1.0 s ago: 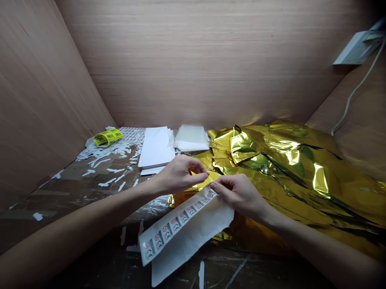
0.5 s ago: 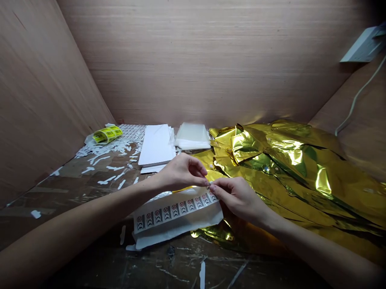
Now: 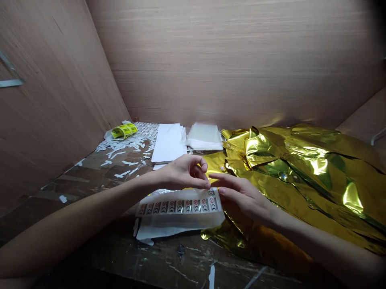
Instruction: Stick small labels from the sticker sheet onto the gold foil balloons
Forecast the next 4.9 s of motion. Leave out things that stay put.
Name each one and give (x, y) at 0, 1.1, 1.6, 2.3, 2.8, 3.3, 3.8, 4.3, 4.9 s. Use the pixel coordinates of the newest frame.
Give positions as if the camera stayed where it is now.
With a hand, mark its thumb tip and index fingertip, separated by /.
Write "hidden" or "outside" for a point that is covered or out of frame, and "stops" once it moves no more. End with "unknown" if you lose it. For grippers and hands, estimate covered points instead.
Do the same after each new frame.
white sticker sheet with CE labels: (180, 213) (172, 234) (171, 238) (169, 239) (169, 239) (169, 239) (169, 239) (167, 241) (157, 266)
gold foil balloon: (271, 234) (271, 234) (271, 234) (271, 234) (271, 234) (271, 234) (271, 234) (271, 234) (310, 217)
left hand: (210, 187)/(203, 174) (192, 184)/(186, 174) (191, 183)/(185, 171) (192, 184)/(184, 171) (191, 183)/(188, 177) (191, 184)/(187, 177) (192, 186)/(189, 180) (195, 191)/(193, 168) (255, 199)/(255, 195)
right hand: (218, 192)/(207, 182) (213, 207)/(207, 209) (213, 210)/(208, 211) (211, 211)/(207, 213) (211, 212)/(207, 213) (211, 213)/(207, 213) (210, 212)/(207, 212) (209, 214)/(206, 215) (210, 231)/(216, 237)

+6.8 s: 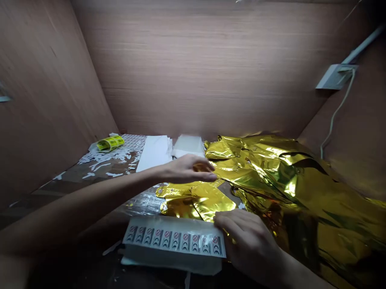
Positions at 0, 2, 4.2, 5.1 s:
white sticker sheet with CE labels: (174, 244) (140, 233) (139, 229) (162, 229)
gold foil balloon: (259, 215) (259, 215) hidden (272, 186)
left hand: (217, 180)/(217, 174) (145, 231)/(164, 222) (147, 228)/(172, 211) (179, 213)/(185, 206)
right hand: (224, 227)/(215, 230) (223, 256)/(209, 236) unknown

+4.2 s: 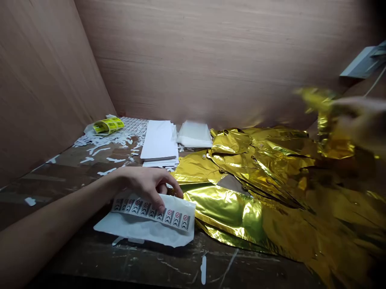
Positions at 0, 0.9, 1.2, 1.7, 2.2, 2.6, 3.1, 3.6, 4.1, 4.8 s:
white sticker sheet with CE labels: (150, 218) (175, 218) (177, 216) (168, 228) (173, 238) (172, 241) (169, 241) (170, 245) (171, 245) (167, 246)
left hand: (159, 217)/(182, 199) (194, 203)/(196, 194) (192, 201)/(197, 190) (198, 192)/(197, 190) (201, 192)/(194, 203) (200, 199)/(186, 211) (199, 195)/(195, 206) (197, 195)/(197, 200) stops

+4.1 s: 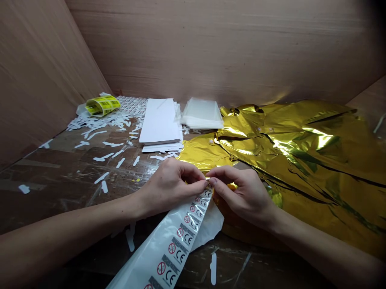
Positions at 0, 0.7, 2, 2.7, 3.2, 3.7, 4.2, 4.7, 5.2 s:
white sticker sheet with CE labels: (174, 243) (169, 244) (162, 237) (162, 237) (162, 234) (171, 224) (189, 224) (182, 227) (179, 228)
left hand: (205, 184)/(203, 192) (205, 186)/(202, 193) (208, 181)/(201, 196) (209, 182)/(203, 195) (208, 178)/(211, 185) (205, 172)/(208, 173) (191, 154)/(190, 158) (187, 159)/(182, 162) (186, 162)/(184, 167)
right hand: (211, 183)/(207, 182) (210, 183)/(209, 187) (215, 185)/(208, 178) (214, 191)/(206, 177) (210, 226)/(206, 157) (213, 191)/(205, 165) (226, 195)/(212, 198) (221, 201)/(207, 203) (218, 198)/(205, 202)

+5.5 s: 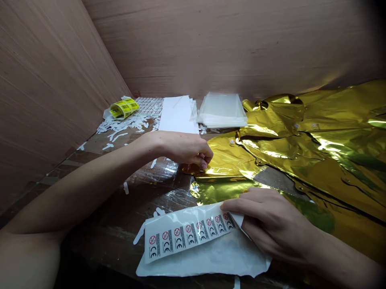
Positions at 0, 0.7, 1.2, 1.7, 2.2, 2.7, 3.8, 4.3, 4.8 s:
white sticker sheet with CE labels: (197, 242) (194, 240) (192, 236) (178, 226) (151, 208) (137, 233) (148, 254) (147, 255) (146, 258)
gold foil balloon: (314, 215) (314, 215) (314, 215) (314, 215) (314, 215) (318, 238) hidden hidden outside
left hand: (204, 168)/(202, 173) (206, 172)/(199, 163) (207, 182)/(204, 164) (217, 216)/(217, 180) (190, 186)/(194, 168) (174, 221)/(198, 196) (194, 270)/(224, 194) (194, 267)/(224, 193) (192, 268)/(226, 199)
right hand: (242, 212)/(226, 215) (241, 214)/(223, 213) (241, 216)/(221, 212) (235, 188)/(229, 189) (232, 230)/(236, 227) (242, 203)/(250, 212) unknown

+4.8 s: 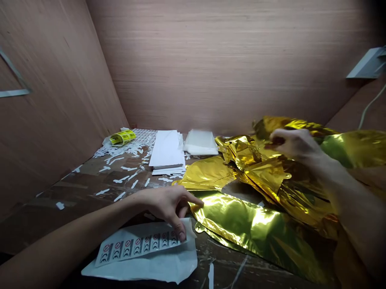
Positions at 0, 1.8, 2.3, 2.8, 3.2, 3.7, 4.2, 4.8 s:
white sticker sheet with CE labels: (145, 252) (273, 177) (226, 225) (196, 216) (187, 212) (183, 215) (186, 223) (185, 227)
gold foil balloon: (326, 157) (338, 186) (314, 179) (312, 184) (305, 190) stops
left hand: (180, 249)/(205, 206) (285, 175)/(292, 166) (232, 176)/(236, 161) (229, 186)/(235, 162) (222, 185)/(227, 170) (213, 190)/(211, 195) (213, 198)/(208, 203) (210, 199)/(208, 208)
right hand: (265, 145)/(273, 144) (354, 218)/(335, 206) unknown

